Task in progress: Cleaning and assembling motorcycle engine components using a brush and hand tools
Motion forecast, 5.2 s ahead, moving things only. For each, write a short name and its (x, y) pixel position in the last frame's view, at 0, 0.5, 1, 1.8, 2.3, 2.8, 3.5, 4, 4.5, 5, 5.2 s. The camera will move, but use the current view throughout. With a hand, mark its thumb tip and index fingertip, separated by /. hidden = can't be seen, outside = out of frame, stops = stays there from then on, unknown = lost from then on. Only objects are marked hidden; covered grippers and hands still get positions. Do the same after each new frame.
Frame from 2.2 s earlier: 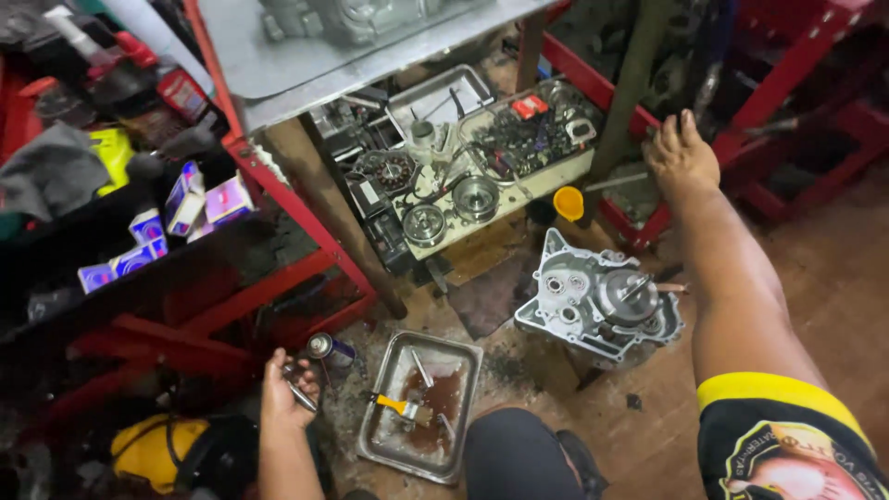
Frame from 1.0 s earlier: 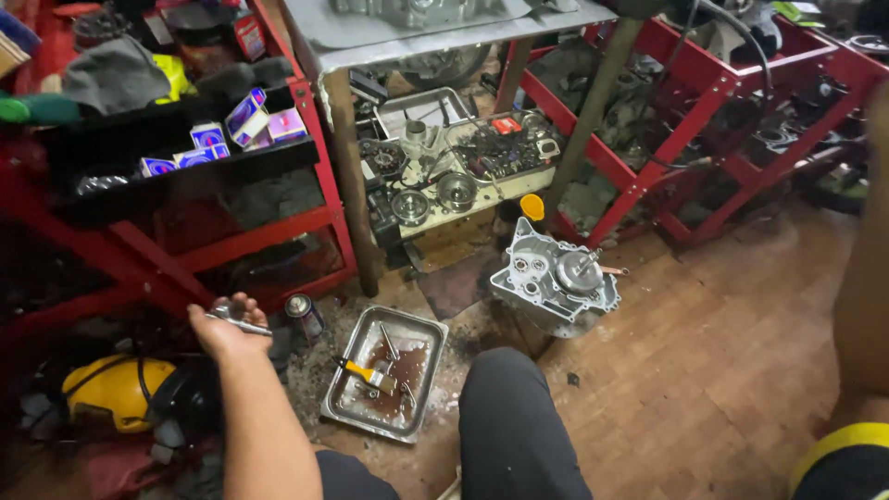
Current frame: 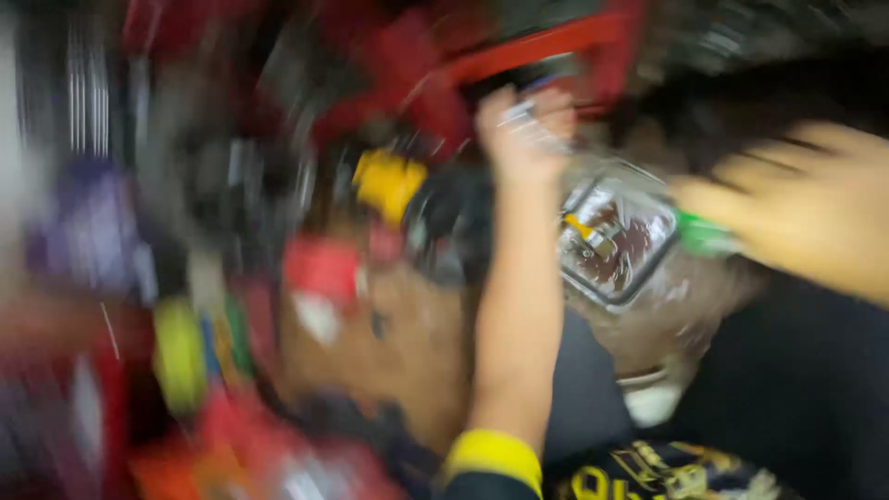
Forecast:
steel shaft with shift fork: (529, 124) (340, 200) (340, 203) (328, 206) (320, 214) (321, 217) (348, 195) (344, 196) (339, 197) (325, 186) (330, 185)
green air blow gun with blue hose: (706, 232) (474, 242) (485, 250) (462, 243) (452, 192) (447, 208) (445, 163) (425, 201) (443, 146) (455, 165) (451, 161)
left hand: (511, 87)/(551, 94) (305, 167)/(327, 172) (294, 182)/(319, 177) (289, 196)/(306, 182) (292, 196)/(309, 186) (292, 196)/(315, 182) (361, 200)/(341, 185) (407, 220)/(395, 190) (346, 192)/(337, 172) (331, 176)/(326, 162) (337, 175)/(329, 160)
right hand: (699, 237)/(673, 200) (473, 226)/(455, 219) (494, 234)/(455, 226) (490, 242)/(425, 224) (447, 220)/(415, 172) (444, 242)/(407, 199) (445, 204)/(424, 159) (432, 238)/(383, 190) (440, 184)/(429, 135) (454, 207)/(435, 170) (449, 197)/(424, 149)

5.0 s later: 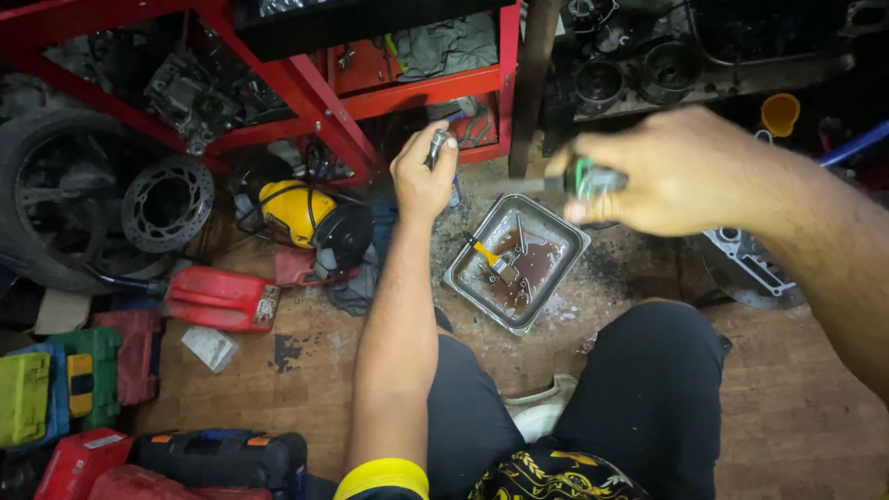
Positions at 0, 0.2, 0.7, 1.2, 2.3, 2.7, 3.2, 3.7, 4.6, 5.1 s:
steel shaft with shift fork: (436, 147) (440, 148) (435, 159) (421, 157) (446, 155) (437, 148) (454, 143) (506, 125) (581, 123) (632, 109)
green air blow gun with blue hose: (586, 179) (583, 174) (580, 168) (564, 175) (571, 152) (584, 175) (620, 163) (706, 167) (771, 197) (798, 220)
left hand: (447, 140)/(446, 125) (451, 141)/(448, 124) (412, 126)/(437, 122) (390, 134)/(414, 129) (421, 119)/(439, 112) (397, 119)/(423, 121) (420, 116)/(455, 124) (479, 99)/(501, 104) (565, 100)/(576, 96) (631, 100)/(637, 78)
right hand: (572, 219)/(561, 176) (570, 207)/(559, 152) (569, 200)/(560, 146) (555, 205)/(551, 147) (557, 178)/(563, 130) (580, 201)/(594, 161) (610, 203)/(629, 160) (682, 204)/(725, 165) (762, 204)/(759, 166) (800, 217)/(828, 206)

